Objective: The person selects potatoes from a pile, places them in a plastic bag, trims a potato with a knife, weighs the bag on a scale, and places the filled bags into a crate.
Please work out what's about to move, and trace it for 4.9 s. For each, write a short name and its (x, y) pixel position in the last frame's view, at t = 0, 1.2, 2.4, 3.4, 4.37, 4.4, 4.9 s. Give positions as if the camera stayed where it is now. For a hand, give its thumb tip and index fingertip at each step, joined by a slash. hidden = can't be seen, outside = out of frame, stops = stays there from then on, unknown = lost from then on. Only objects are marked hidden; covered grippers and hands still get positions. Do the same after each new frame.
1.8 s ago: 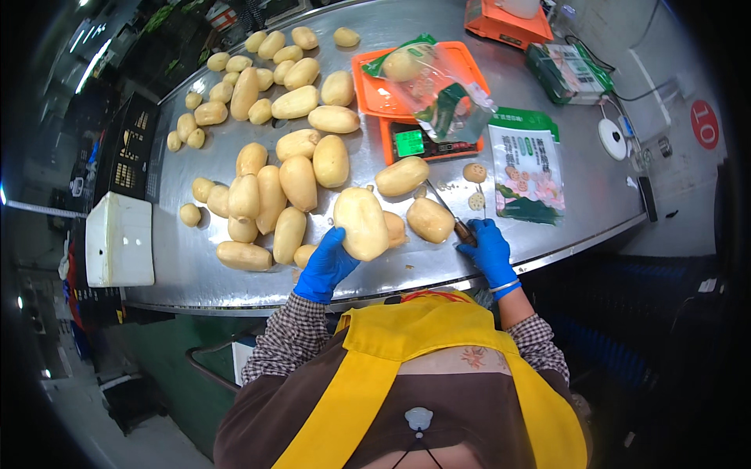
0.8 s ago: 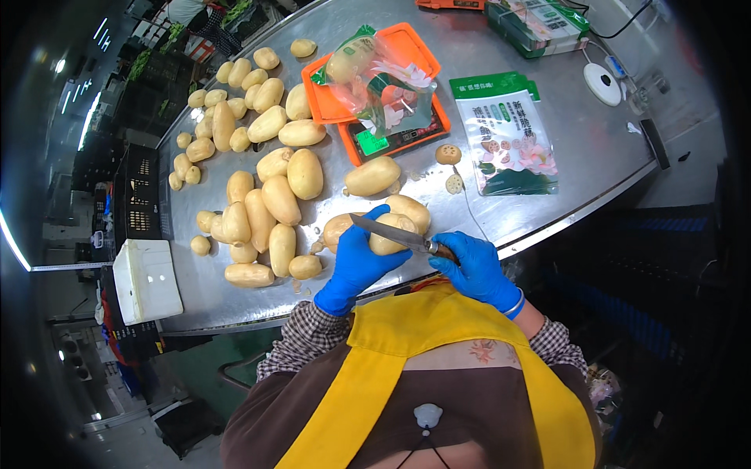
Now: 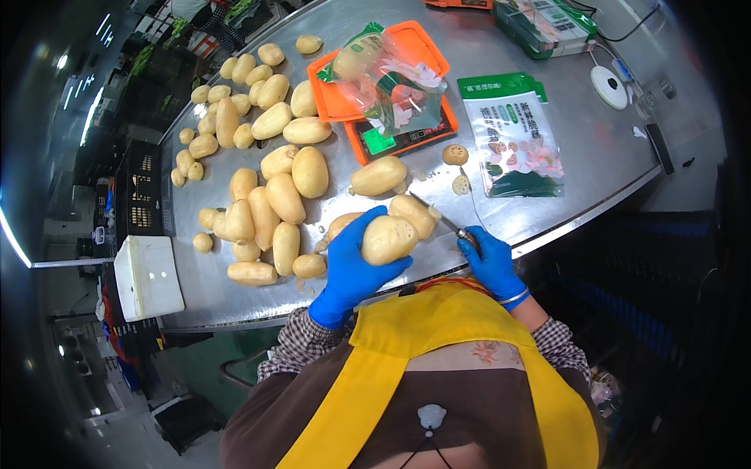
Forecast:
pale potato: (388, 239) (432, 161) (389, 70) hidden hidden hidden hidden
wooden-handled knife: (447, 223) (462, 209) stops
green and clear plastic bag: (384, 80) (384, 80) (380, 75) (387, 71) (587, 399) (582, 397) hidden
left hand: (409, 257)/(387, 213) (371, 160)/(393, 165) (408, 117)/(409, 124) (409, 89)/(424, 99) (619, 330)/(599, 341) (615, 326)/(596, 337) (526, 290)/(520, 298)
right hand: (458, 242)/(464, 234) (436, 154)/(433, 141) (401, 61)/(395, 65) (455, 132)/(458, 121) (586, 405)/(586, 401) (579, 406)/(579, 403) (596, 420)/(601, 417)

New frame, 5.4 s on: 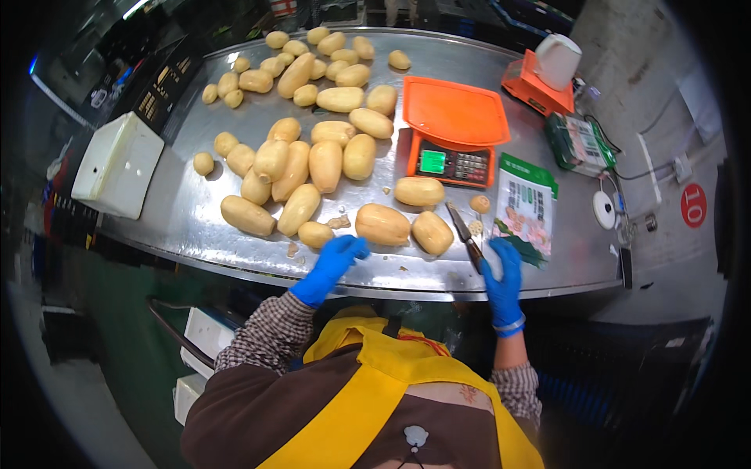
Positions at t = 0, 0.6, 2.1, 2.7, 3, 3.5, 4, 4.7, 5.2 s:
large tan potato: (383, 224) (374, 187) (564, 253) (544, 248) (551, 243) (527, 191) (492, 127) (484, 113) (475, 113)
green and clear plastic bag: (524, 209) (524, 209) (516, 205) (525, 197) (562, 172) (518, 120) (486, 117) (485, 116) (476, 122)
left hand: (361, 240)/(364, 250) (317, 199)/(331, 209) (496, 245)/(499, 239) (526, 215)/(521, 216) (554, 230)/(554, 223) (522, 183)/(523, 178) (502, 167)/(500, 155) (472, 162)/(454, 124) (476, 160)/(474, 123)
right hand: (486, 264)/(496, 245) (367, 205)/(386, 165) (579, 261)/(563, 238) (545, 258)/(543, 241) (554, 249)/(548, 236) (540, 188)/(526, 175) (501, 139)/(487, 137) (480, 131)/(476, 135) (480, 136)/(481, 130)

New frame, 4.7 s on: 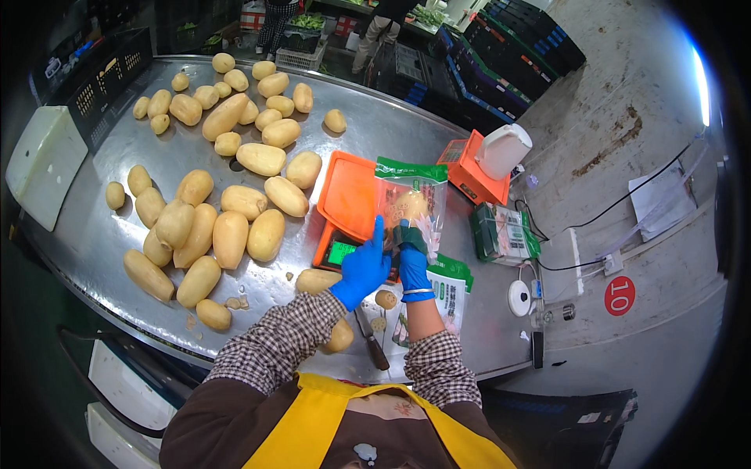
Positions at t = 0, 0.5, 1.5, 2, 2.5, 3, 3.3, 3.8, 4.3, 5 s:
large tan potato: (410, 211) (400, 209) (392, 196) (386, 190) (384, 194) (383, 192) (372, 193) stops
green and clear plastic bag: (411, 209) (399, 215) (395, 207) (385, 203) (391, 219) (387, 216) (379, 222) (388, 230) stops
short plump potato: (338, 335) (338, 335) (338, 335) (338, 335) (338, 335) (338, 335) (338, 335) (338, 335) (338, 335) (323, 331)
small potato: (214, 314) (214, 314) (214, 314) (214, 314) (214, 314) (214, 314) (214, 314) (214, 314) (217, 314) (244, 304)
left hand: (386, 259)/(375, 218) (390, 261)/(396, 224) (418, 248)/(422, 237) (407, 260)/(418, 243) (389, 277)/(403, 237) (390, 282)/(407, 245) (386, 287)/(386, 248) (216, 293)/(207, 274) (219, 314)/(206, 288) (244, 319)/(235, 290)
right hand: (401, 226)/(396, 227) (400, 230)/(402, 222) (398, 229)/(400, 220) (389, 227)/(391, 219) (385, 231)/(387, 223) (393, 232)/(394, 224) (384, 236)/(386, 227) (387, 298)/(388, 295) (326, 299)/(331, 270) (321, 347)/(341, 312)

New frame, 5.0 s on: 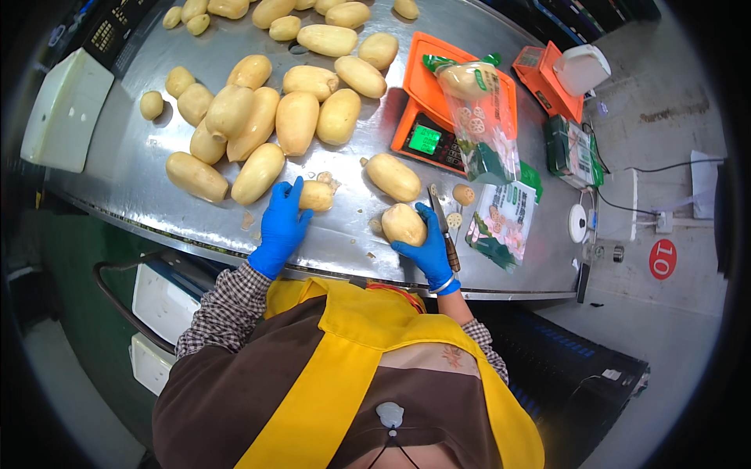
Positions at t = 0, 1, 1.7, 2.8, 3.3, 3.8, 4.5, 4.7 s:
green and clear plastic bag: (475, 117) (474, 110) (476, 117) (507, 112) (506, 420) (414, 443) (418, 432) (418, 432)
short plump potato: (404, 225) (500, 161) (480, 121) hidden hidden hidden hidden hidden
left hand: (310, 213)/(301, 180) (460, 155)/(456, 162) (461, 163)/(449, 166) (522, 124)/(520, 140) (523, 406)/(492, 416) (464, 425)/(456, 421) (466, 390)/(457, 389) (465, 396)/(455, 394)
right hand: (395, 244)/(419, 206) (496, 163)/(500, 145) (476, 144)/(472, 139) (485, 255)/(488, 254) (501, 423)/(509, 424) (405, 437)/(406, 436) (420, 446)/(425, 442) (422, 429)/(422, 431)

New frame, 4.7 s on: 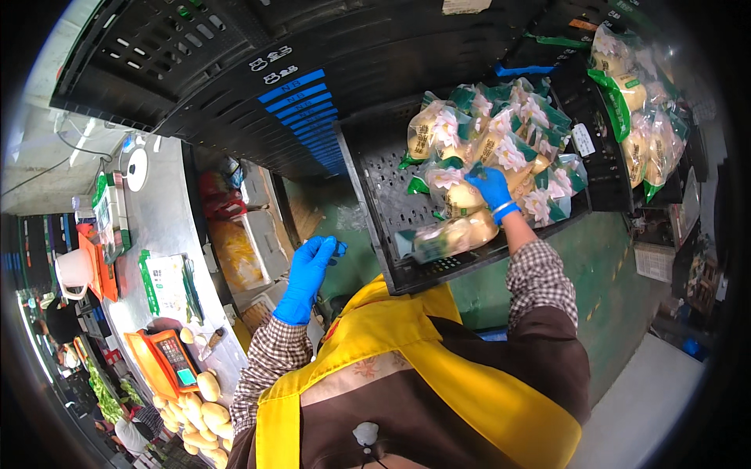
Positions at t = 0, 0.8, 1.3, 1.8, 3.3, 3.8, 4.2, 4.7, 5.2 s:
green and clear plastic bag: (452, 188) (408, 168) (385, 172) (414, 242) (421, 201) (384, 194) (337, 177) (334, 155) (371, 174)
left hand: (330, 239)/(339, 246) (365, 255)/(364, 215) (346, 255)/(340, 208) (365, 283)/(362, 258) (358, 259)/(340, 216) (294, 226)/(306, 221) (260, 205)/(260, 210) (229, 153)/(239, 156) (263, 192)/(276, 189)
right hand: (464, 184)/(471, 176) (476, 149)/(461, 134) (446, 162)/(433, 141) unknown

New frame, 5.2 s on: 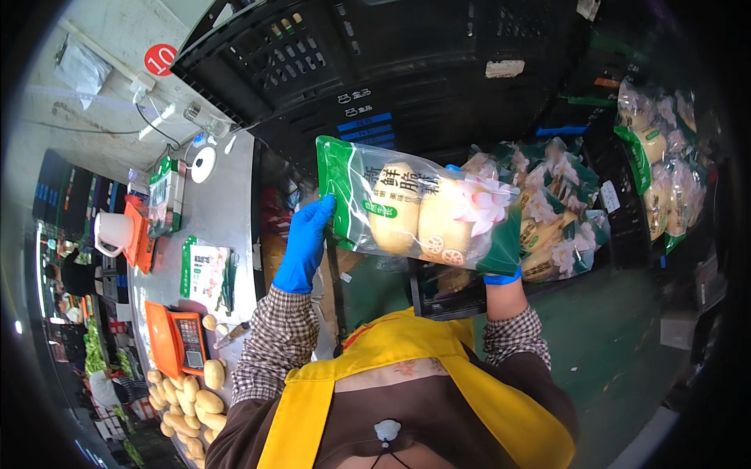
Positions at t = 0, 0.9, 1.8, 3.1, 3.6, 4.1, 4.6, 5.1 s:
green and clear plastic bag: (419, 206) (411, 191) (306, 38) hidden hidden hidden hidden hidden
green and clear plastic bag: (446, 283) (446, 283) (446, 283) (456, 263) (504, 239) (513, 223) (473, 236) (483, 247)
left hand: (328, 200)/(338, 202) (362, 222)/(379, 210) outside unknown

